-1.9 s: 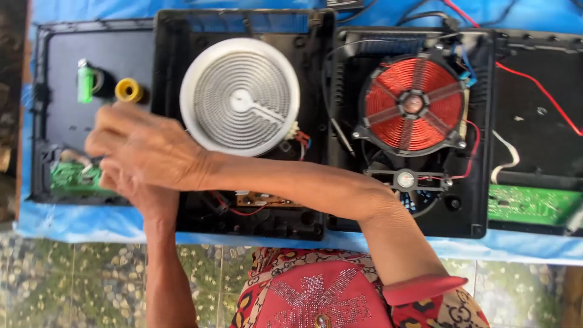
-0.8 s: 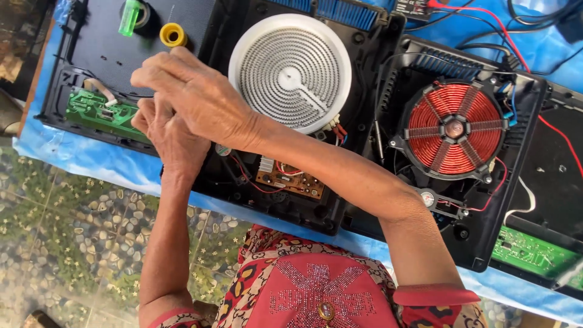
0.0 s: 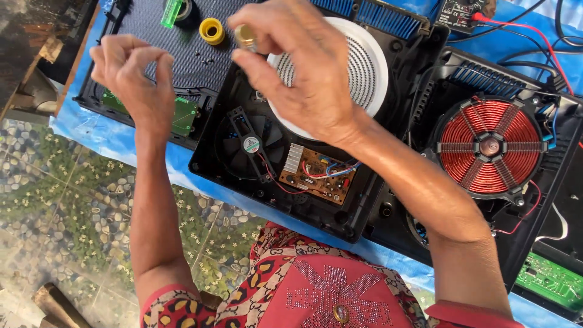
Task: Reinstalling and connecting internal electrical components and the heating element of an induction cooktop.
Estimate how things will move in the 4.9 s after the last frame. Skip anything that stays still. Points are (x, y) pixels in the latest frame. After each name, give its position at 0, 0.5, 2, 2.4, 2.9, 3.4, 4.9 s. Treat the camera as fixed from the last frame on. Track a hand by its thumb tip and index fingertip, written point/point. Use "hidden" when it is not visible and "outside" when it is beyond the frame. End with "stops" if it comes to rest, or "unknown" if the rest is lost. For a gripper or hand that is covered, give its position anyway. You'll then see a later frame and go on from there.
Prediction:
clear tester screwdriver with brass cap: (246, 38) (279, 55) (284, 175) (276, 187) (273, 194) (266, 189) (242, 178)
left hand: (166, 53)/(165, 58) (180, 56)/(178, 56) (254, 177)/(255, 173) (259, 181)/(258, 181) (261, 179)/(259, 185) (254, 182)/(252, 193) (253, 181)/(258, 183)
right hand: (235, 47)/(231, 26) (265, 60)/(268, 42) (280, 178)/(275, 164) (268, 189)/(260, 178) (269, 194)/(261, 186) (265, 191)/(263, 183) (238, 184)/(247, 172)

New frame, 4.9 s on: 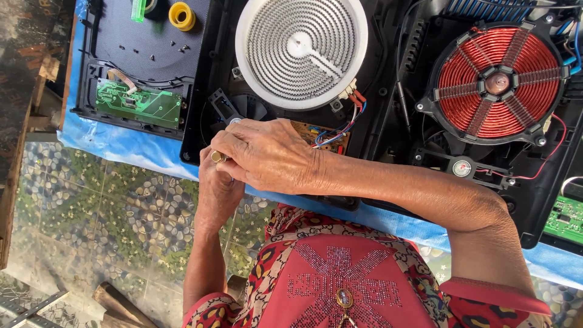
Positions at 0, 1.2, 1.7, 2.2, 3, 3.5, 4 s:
right hand: (215, 164)/(221, 150) (209, 170)/(219, 164) (212, 157)/(212, 148) (212, 162)/(198, 159) (216, 168)/(210, 164) (224, 174)/(217, 173) (246, 169)/(224, 177)

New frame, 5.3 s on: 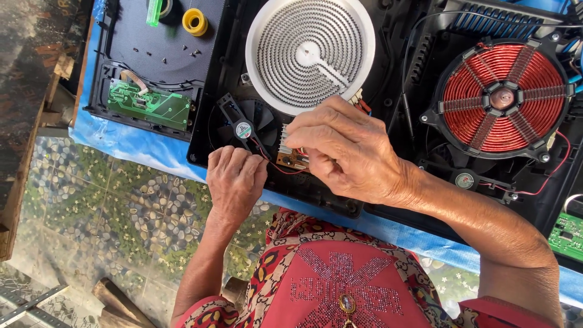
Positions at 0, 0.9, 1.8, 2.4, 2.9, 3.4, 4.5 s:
clear tester screwdriver with brass cap: (301, 151) (365, 157) (374, 158) (443, 188) (396, 206) (393, 206) (409, 206)
left hand: (263, 154)/(259, 162) (163, 64)/(164, 67) (147, 62)/(152, 61) (262, 172)/(246, 128) (269, 177)/(251, 147) (277, 172)/(258, 150) (268, 153)/(260, 148)
right hand: (314, 130)/(290, 140) (382, 146)/(378, 153) (395, 148)/(397, 151) (467, 193)/(495, 175) (422, 215)/(441, 211) (416, 213)/(434, 208) (446, 208)/(460, 200)

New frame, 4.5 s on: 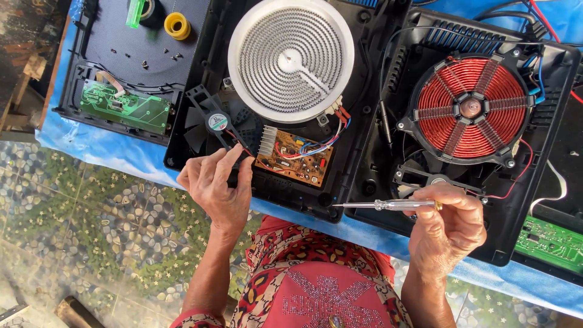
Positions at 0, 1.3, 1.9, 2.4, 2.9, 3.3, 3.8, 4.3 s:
clear tester screwdriver with brass cap: (390, 205) (402, 174) (358, 138) (358, 114) (362, 118) (362, 126) (391, 175) (398, 170)
black cooling fan with bracket: (218, 121) (333, 52) (313, 4) (271, 10) (243, 13) (248, 20) (267, 68) (242, 96)
brown circuit board with heatsink: (294, 157) (320, 165) (303, 151) (306, 122) (306, 130) (306, 142) (313, 182) (303, 171)
left hand: (250, 153)/(241, 147) (342, 123)/(337, 115) (316, 50)/(308, 39) (276, 67)/(270, 54) (246, 68)/(241, 55) (247, 76)/(242, 60) (268, 122)/(261, 109) (244, 151)/(235, 135)
right hand: (425, 206)/(438, 198) (317, 172)/(332, 154) (329, 147)/(338, 139) (331, 120)/(346, 130) (333, 127)/(340, 127) (328, 139)/(335, 133) (343, 180)/(340, 170) (337, 173)/(337, 170)

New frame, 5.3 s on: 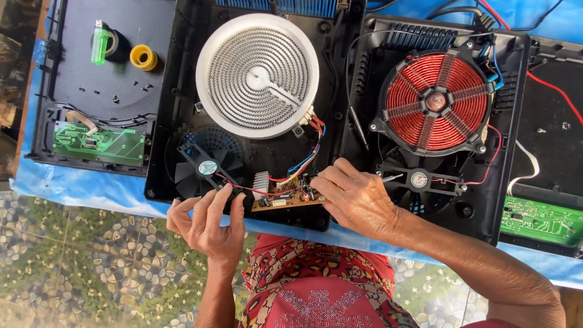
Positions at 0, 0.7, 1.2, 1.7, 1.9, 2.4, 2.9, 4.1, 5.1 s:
clear tester screwdriver with brass cap: (373, 181) (373, 186) (367, 200) (445, 156) (400, 134) (358, 105) (372, 123) (360, 132) (357, 118)
black cooling fan with bracket: (208, 168) (220, 155) stops
brown circuit board with heatsink: (290, 194) (295, 191) (302, 186) (293, 187) (296, 187) (295, 179) (304, 186) stops
left hand: (241, 192)/(229, 186) (286, 198)/(282, 187) (279, 189)/(280, 188) (286, 201)/(278, 193) (290, 201)/(278, 193) (282, 190)/(271, 184) (301, 195)/(288, 190) (301, 168)/(296, 165) (294, 171)/(287, 169)
right hand: (322, 191)/(318, 189) (315, 191)/(314, 181) (331, 203)/(331, 174) (415, 131)/(398, 135) (389, 99)/(375, 100) (334, 96)/(322, 103) (351, 125)/(355, 126) (380, 121)/(372, 128) (374, 105)/(363, 113)

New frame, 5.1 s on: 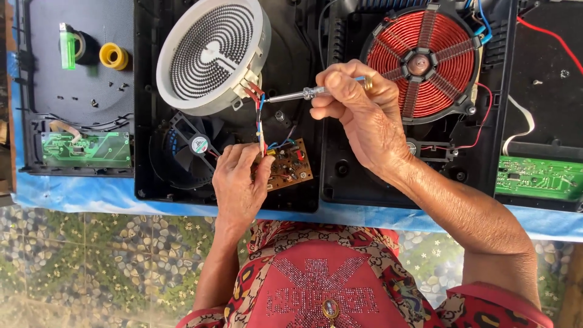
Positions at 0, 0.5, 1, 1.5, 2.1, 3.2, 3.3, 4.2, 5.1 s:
clear tester screwdriver with brass cap: (317, 92) (307, 92) (303, 77) (297, 75) (293, 61) (309, 94) (312, 96) (311, 105) (257, 122)
brown circuit board with heatsink: (281, 169) (282, 166) (280, 167) (280, 168) (277, 170) (279, 172) (281, 171) (278, 170) (267, 172)
round white heating element: (212, 53) (217, 52) (217, 50) (218, 51) (218, 56) (212, 60) (210, 59) (206, 58) (197, 56)
left hand: (270, 155)/(263, 154) (268, 150)/(265, 149) (266, 148)/(262, 147) (266, 150)/(263, 151) (261, 148)/(263, 150) (266, 161)/(263, 164) (269, 162)/(266, 163) (271, 171)/(262, 163) (240, 181)/(224, 164)
right hand: (332, 76)/(324, 86) (319, 81)/(306, 79) (305, 61)/(293, 66) (295, 52)/(282, 55) (278, 41)/(267, 49) (322, 74)/(314, 81) (327, 77)/(316, 85) (316, 94)/(313, 99) (259, 148)/(261, 147)

